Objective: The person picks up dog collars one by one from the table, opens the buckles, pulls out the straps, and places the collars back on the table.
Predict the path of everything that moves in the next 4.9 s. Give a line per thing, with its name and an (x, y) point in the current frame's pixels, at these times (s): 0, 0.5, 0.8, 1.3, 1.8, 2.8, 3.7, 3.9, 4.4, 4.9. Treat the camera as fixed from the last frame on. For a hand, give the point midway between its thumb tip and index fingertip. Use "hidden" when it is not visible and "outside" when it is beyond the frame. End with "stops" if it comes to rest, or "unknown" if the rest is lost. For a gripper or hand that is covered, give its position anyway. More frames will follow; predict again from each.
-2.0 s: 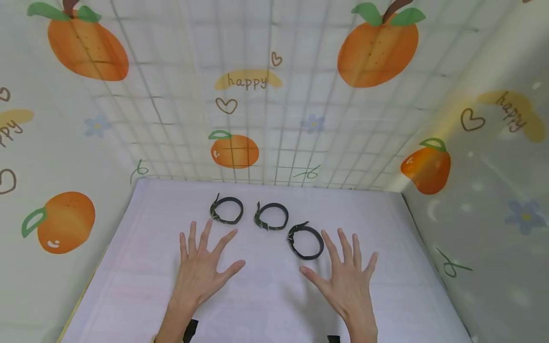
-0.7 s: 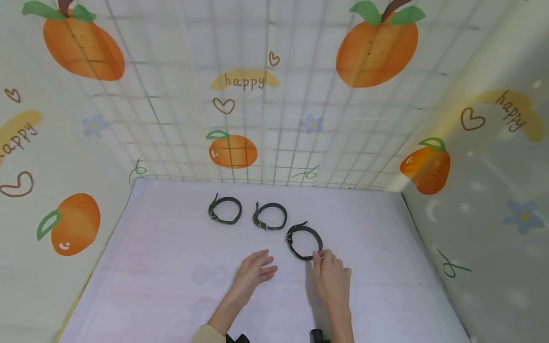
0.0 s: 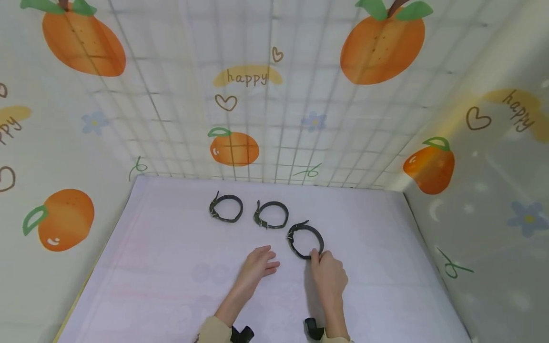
black dog collar: (305, 241) (305, 240) (306, 241) (303, 240) (295, 255) (288, 281) (287, 281) stops
left hand: (289, 245) (304, 236) (307, 234) (305, 231) (302, 246) (299, 271) (289, 267) (291, 267) (291, 272) (287, 272)
right hand: (332, 254) (333, 255) (333, 255) (332, 254) (321, 263) (301, 272) (299, 273) (299, 274) (300, 277) (302, 277)

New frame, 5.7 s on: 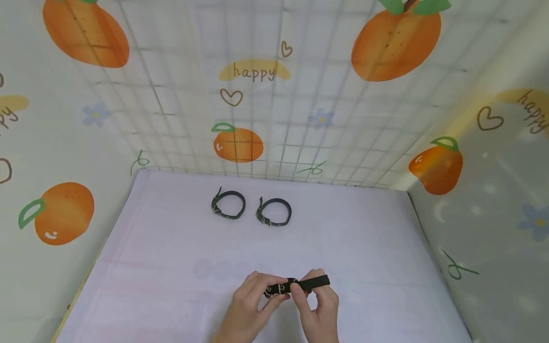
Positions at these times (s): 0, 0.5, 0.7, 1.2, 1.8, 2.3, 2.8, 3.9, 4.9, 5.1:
black dog collar: (292, 286) (290, 292) (291, 291) (285, 289) (280, 290) (286, 296) stops
left hand: (304, 284) (306, 288) (306, 288) (302, 283) (296, 283) (303, 288) (305, 288) (291, 289) (289, 292) (284, 291)
right hand: (309, 280) (308, 285) (312, 284) (301, 282) (296, 284) (301, 288) (304, 282) (323, 283) (320, 284) (327, 281)

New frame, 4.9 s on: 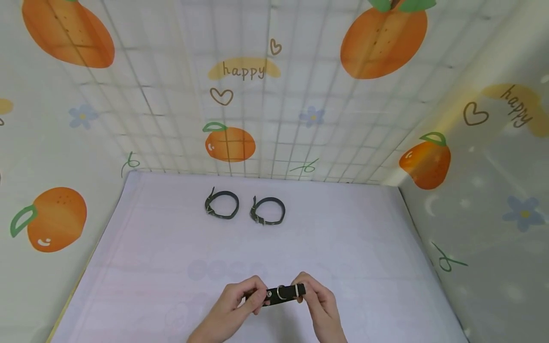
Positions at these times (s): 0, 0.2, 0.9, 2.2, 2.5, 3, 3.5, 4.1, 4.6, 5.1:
black dog collar: (280, 295) (281, 295) (278, 301) (270, 253) (273, 242) (271, 210) (271, 193) (271, 189) stops
left hand: (283, 290) (278, 289) (277, 286) (210, 237) (222, 227) (227, 199) (232, 179) stops
right hand: (314, 281) (320, 278) (313, 279) (367, 236) (358, 222) (346, 203) (340, 191) stops

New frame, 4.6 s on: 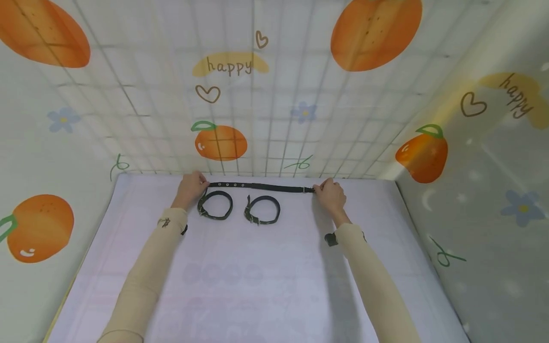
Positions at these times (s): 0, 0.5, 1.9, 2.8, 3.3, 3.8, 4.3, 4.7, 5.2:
dark green dog collar: (262, 210) (262, 210) (264, 210) (259, 231) (264, 258) (263, 274) (263, 284) (269, 290) (271, 292)
left hand: (226, 182) (223, 180) (271, 203) (267, 221) (272, 252) (266, 267) (278, 275) (281, 276) (282, 277)
right hand: (334, 187) (334, 185) (293, 200) (292, 224) (298, 252) (297, 266) (285, 272) (283, 278) (285, 278)

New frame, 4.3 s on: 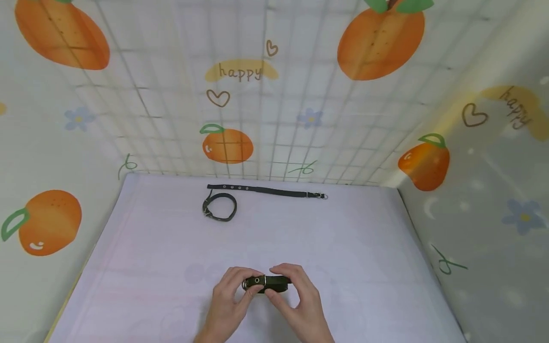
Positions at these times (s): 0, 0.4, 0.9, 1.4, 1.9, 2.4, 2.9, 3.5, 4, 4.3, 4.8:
dark green dog collar: (266, 284) (272, 290) (274, 292) (277, 291) (278, 292) (276, 292) (279, 291) (278, 288) (275, 290) (274, 291) (268, 290)
left hand: (281, 275) (285, 277) (285, 277) (283, 275) (284, 279) (275, 271) (285, 277) (291, 284) (292, 284) (293, 281) (286, 276)
right hand: (288, 272) (287, 278) (288, 279) (290, 279) (292, 282) (295, 279) (295, 280) (294, 284) (294, 285) (295, 282) (286, 284)

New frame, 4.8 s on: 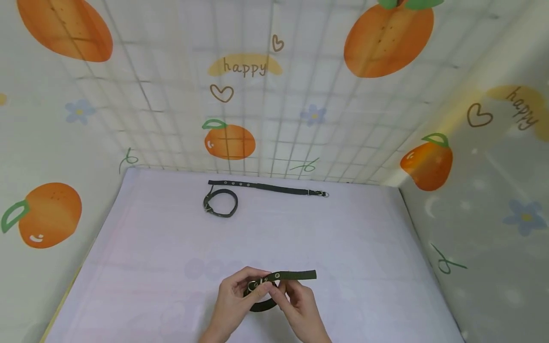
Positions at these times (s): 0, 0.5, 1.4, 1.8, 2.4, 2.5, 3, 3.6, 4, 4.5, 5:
dark green dog collar: (269, 287) (270, 290) (280, 294) (279, 293) (276, 299) (277, 301) (273, 308) (265, 283) (260, 251) (259, 231) (263, 226)
left hand: (288, 273) (290, 278) (285, 277) (280, 282) (287, 286) (288, 287) (274, 281) (230, 242) (219, 233) (220, 221) (224, 216)
right hand: (288, 282) (287, 281) (295, 285) (315, 279) (309, 282) (309, 282) (329, 274) (341, 248) (347, 237) (338, 225) (339, 222)

